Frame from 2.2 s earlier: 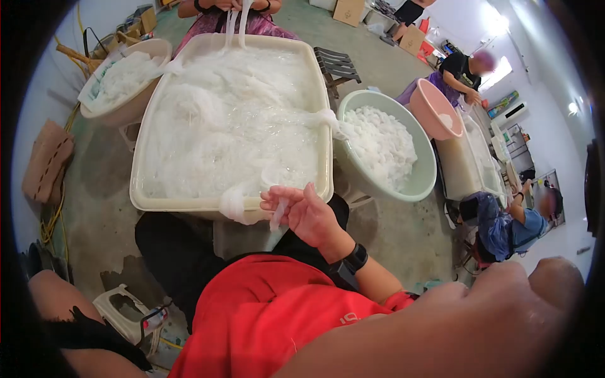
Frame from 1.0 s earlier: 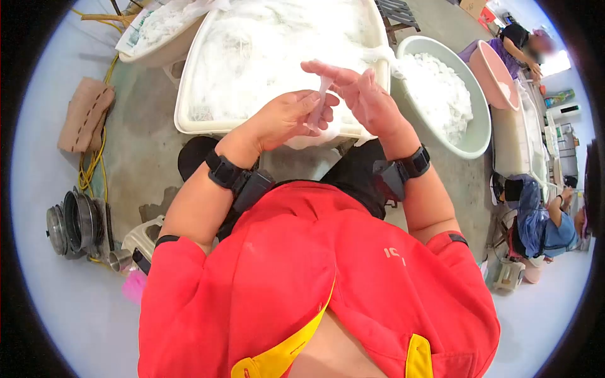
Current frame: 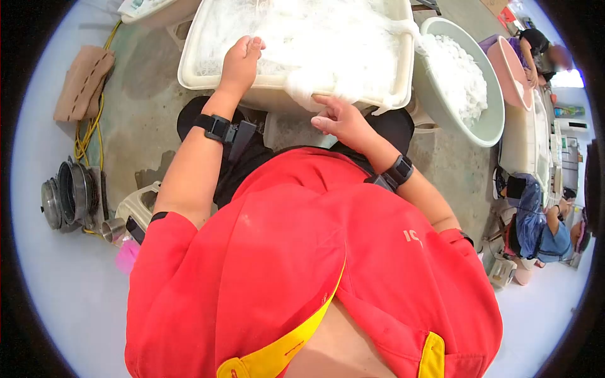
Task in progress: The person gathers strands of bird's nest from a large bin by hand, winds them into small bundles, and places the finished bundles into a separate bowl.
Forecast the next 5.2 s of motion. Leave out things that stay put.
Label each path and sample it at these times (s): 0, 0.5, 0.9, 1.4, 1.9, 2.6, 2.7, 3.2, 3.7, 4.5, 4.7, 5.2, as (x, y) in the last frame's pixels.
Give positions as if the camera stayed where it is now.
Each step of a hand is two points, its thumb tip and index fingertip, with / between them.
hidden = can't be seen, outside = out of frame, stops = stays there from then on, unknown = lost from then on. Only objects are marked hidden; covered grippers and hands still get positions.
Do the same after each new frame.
white strand bundle: hidden hidden hidden hidden hidden outside (436, 2) (376, 73) outside outside outside (374, 67)
left hand: (258, 40)/(260, 50) (257, 40)/(260, 49) (255, 40)/(259, 49) (254, 40)/(260, 49) (253, 40)/(258, 50) (286, 10)/(296, 19) (313, 16)/(328, 26) (351, 42)/(364, 55) unknown
right hand: (314, 124)/(313, 109) (327, 136)/(325, 131) (325, 152)/(330, 143) (325, 153)/(328, 144) (379, 30)/(369, 38) unknown

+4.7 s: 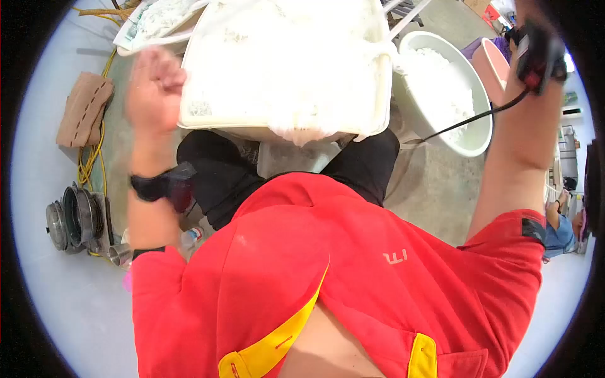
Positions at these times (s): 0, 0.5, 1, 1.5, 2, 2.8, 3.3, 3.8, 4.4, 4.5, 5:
white strand bundle: (175, 40) (339, 106) (373, 96) (363, 96) (374, 99) (363, 100) (361, 100) (346, 75) (359, 85) (363, 85) (355, 85)
left hand: (148, 49)/(153, 63) (341, 112)/(328, 110) unknown
right hand: outside (324, 114)/(317, 100) (363, 92)/(358, 81) (352, 93)/(347, 86) (362, 95)/(358, 83) (353, 97)/(348, 86) (349, 98)/(345, 86) (340, 72)/(342, 64) (362, 70)/(340, 70) (363, 74)/(344, 76) (368, 75)/(363, 80)

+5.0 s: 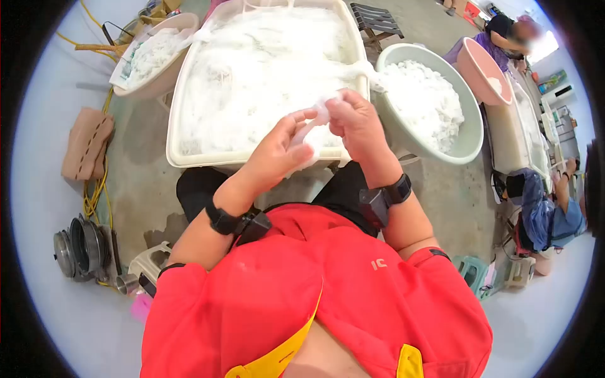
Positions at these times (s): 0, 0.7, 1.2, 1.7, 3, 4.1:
white strand bundle: (319, 115) (305, 124) (336, 116) hidden hidden hidden
left hand: (309, 141)/(314, 115) (305, 123)/(300, 116) (317, 153)/(314, 165) (306, 98)/(311, 133) (312, 115)/(317, 112) (264, 68)/(277, 94)
right hand: (331, 102)/(328, 108) (337, 101)/(325, 104) (355, 100)/(344, 109) (334, 122)/(339, 98) (313, 125)/(311, 125) (307, 172)/(292, 150)

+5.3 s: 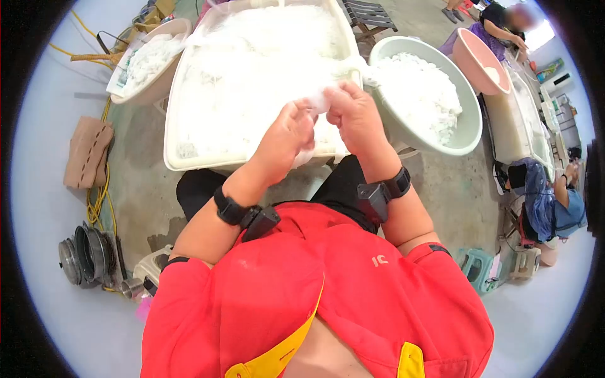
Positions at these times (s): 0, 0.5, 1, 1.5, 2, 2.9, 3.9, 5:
white strand bundle: (319, 104) (358, 103) hidden hidden hidden hidden hidden hidden
white strand bundle: hidden hidden (305, 132) (324, 107) (313, 125) hidden hidden hidden
white strand bundle: hidden hidden hidden hidden hidden hidden (334, 111) (388, 93)
left hand: (307, 113)/(321, 107) (302, 129)/(299, 141) (259, 75)/(282, 89) (325, 122)/(327, 123) (304, 111)/(304, 110) (298, 109)/(301, 130) (322, 130)/(325, 145) (293, 126)/(291, 139)
right hand: (327, 91)/(322, 97) (363, 86)/(359, 89) (298, 145)/(288, 130) (325, 100)/(313, 102) (307, 129)/(306, 126) (377, 97)/(390, 88) (328, 100)/(314, 97) (382, 91)/(384, 93)

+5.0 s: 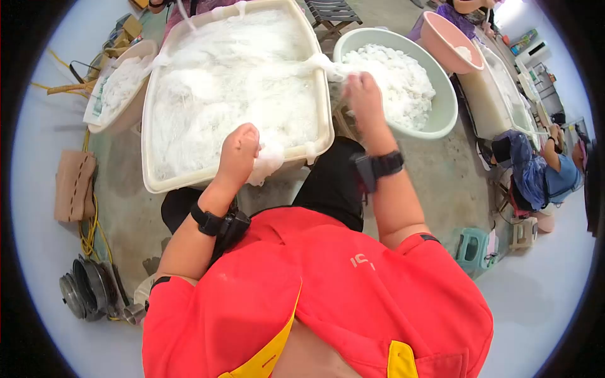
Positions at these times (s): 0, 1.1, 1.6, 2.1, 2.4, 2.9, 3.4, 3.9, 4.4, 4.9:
white strand bundle: hidden (305, 23) (341, 35) (145, 62) (349, 43) (256, 117) (271, 117) (259, 129) (270, 114) (276, 114)
left hand: (257, 135)/(258, 147) (259, 88)/(262, 95) (245, 101)/(249, 106) unknown
right hand: (345, 85)/(348, 87) outside unknown

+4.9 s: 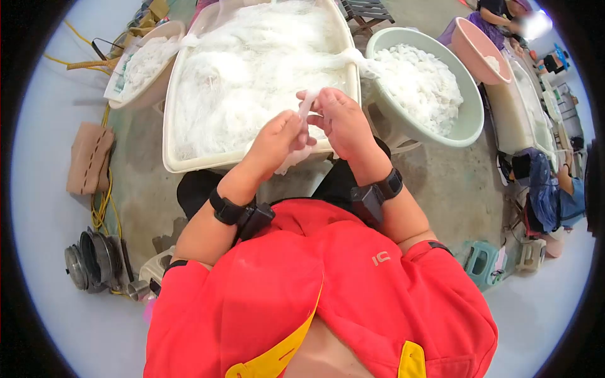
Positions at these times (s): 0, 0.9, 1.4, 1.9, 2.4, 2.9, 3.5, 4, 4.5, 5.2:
white strand bundle: hidden (302, 130) (315, 110) (303, 111) (338, 86) hidden hidden hidden hidden hidden
white strand bundle: hidden hidden hidden hidden hidden (294, 139) (321, 105) (305, 112) (343, 87) hidden
left hand: (299, 118)/(303, 131) (259, 91)/(283, 96) (313, 128)/(315, 142) (292, 107)/(299, 102) (303, 136)/(304, 142) (259, 71)/(277, 94) (321, 120)/(322, 130) (295, 99)/(298, 101) (316, 136)/(317, 143) (251, 80)/(276, 88)
right hand: (327, 89)/(311, 97) (295, 131)/(286, 117) (314, 100)/(299, 99) (303, 106)/(303, 110) (351, 82)/(346, 89) (295, 148)/(287, 130) (322, 96)/(307, 102) (301, 109)/(303, 119) (351, 75)/(346, 79) (295, 123)/(289, 113)

